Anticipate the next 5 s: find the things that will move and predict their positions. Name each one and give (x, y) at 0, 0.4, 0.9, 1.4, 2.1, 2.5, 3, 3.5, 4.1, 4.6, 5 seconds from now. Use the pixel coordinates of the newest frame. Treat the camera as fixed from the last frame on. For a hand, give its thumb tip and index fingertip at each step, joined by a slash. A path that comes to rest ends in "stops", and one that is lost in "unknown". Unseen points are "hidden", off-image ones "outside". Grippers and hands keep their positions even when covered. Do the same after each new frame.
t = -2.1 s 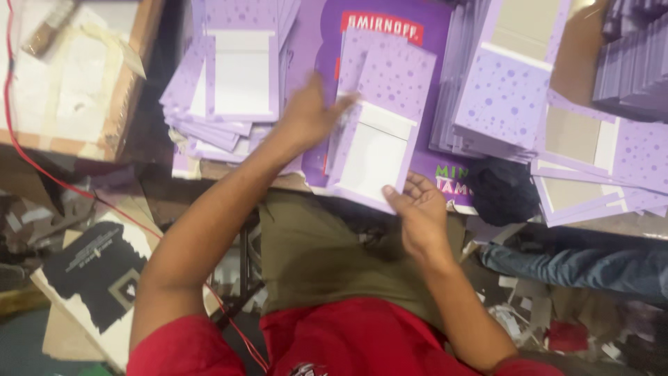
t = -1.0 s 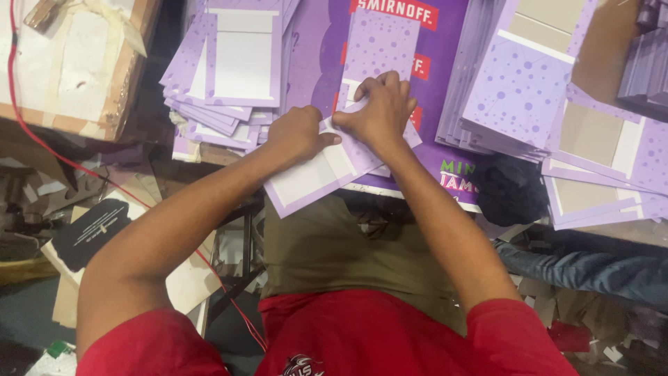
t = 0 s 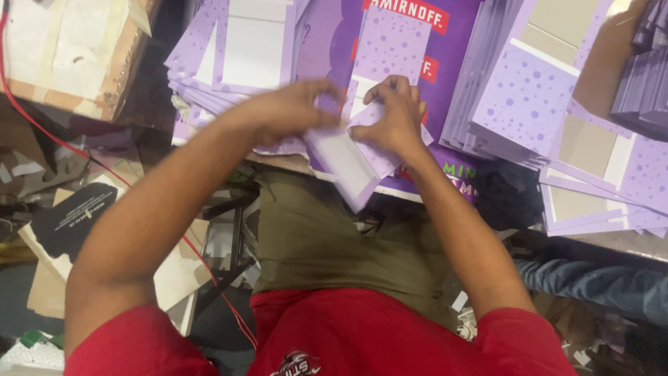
purple dotted card with white panel: (361, 155) (377, 141) (339, 148) (340, 140) (338, 138) (347, 139) (330, 148) (363, 151) (342, 148) (345, 157) (347, 151)
left hand: (336, 125)/(340, 108) (364, 173)/(317, 93) (321, 162)/(317, 153) (332, 156)/(332, 158) (324, 153)/(326, 161) (341, 162)/(337, 148) (317, 164)/(320, 161) (362, 177)/(354, 160) (397, 182)/(386, 113) (394, 188)/(379, 123) (394, 187)/(383, 121)
right hand: (358, 138)/(370, 108) (368, 119)/(376, 103) (348, 135)/(373, 115) (352, 136)/(374, 115) (347, 170)/(361, 121) (342, 161)/(371, 107) (375, 167)/(407, 138) (379, 164)/(396, 144) (398, 148)/(419, 131) (390, 119)/(411, 111) (399, 150)/(413, 142)

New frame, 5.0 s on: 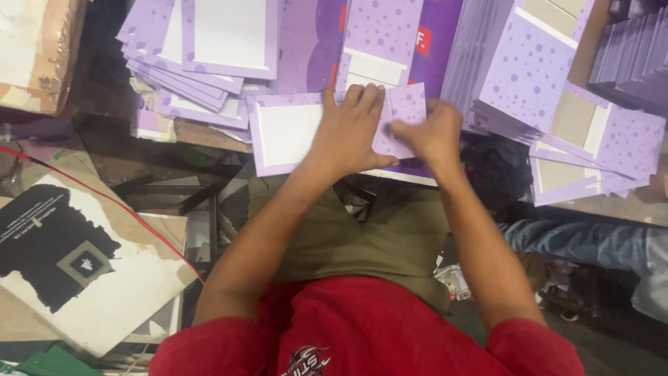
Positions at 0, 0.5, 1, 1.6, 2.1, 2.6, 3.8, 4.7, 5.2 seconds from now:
purple dotted card with white panel: (338, 128) (338, 127) (338, 129) (338, 127) (341, 130) (343, 127) (343, 130) (350, 127) (346, 139)
left hand: (392, 165)/(378, 94) (393, 164)/(377, 94) (395, 163)/(378, 92) (393, 163)/(376, 94) (400, 159)/(380, 92) (391, 168)/(381, 90) (392, 165)/(380, 89) (393, 168)/(385, 93) (375, 152)/(381, 92)
right hand: (394, 124)/(407, 115) (401, 106)/(409, 87) (399, 89)/(416, 76) (397, 115)/(424, 92) (398, 152)/(426, 128) (403, 134)/(416, 114) (398, 163)/(401, 140) (402, 135)/(408, 119) (387, 136)/(397, 102)

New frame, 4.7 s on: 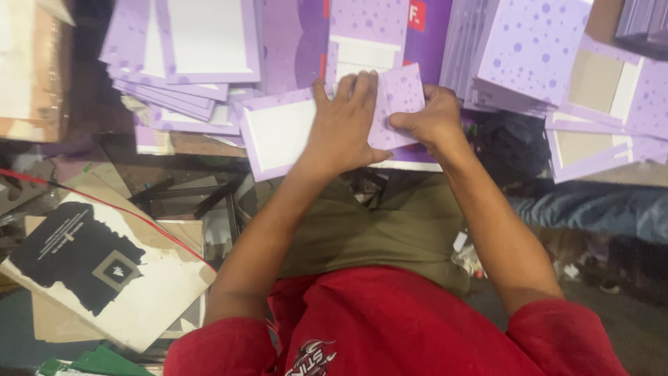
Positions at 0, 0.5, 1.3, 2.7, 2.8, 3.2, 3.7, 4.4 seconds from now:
purple dotted card with white panel: (334, 120) (327, 134) outside outside stops
purple dotted card with white panel: (366, 43) (366, 43) (372, 53) (324, 124) (325, 124) (321, 125) (324, 125) (321, 118)
left hand: (385, 157)/(369, 80) (365, 142)/(364, 80) outside (352, 102)/(346, 78) (350, 103)/(346, 79) (344, 100)/(343, 77) (345, 101)/(344, 79) (342, 97)/(341, 73)
right hand: (393, 121)/(399, 103) (375, 125)/(382, 88) (381, 130)/(410, 106) (378, 95)/(395, 77) (375, 83)/(392, 69) (377, 124)/(401, 95) (365, 76)/(381, 64) (372, 109)/(387, 92)

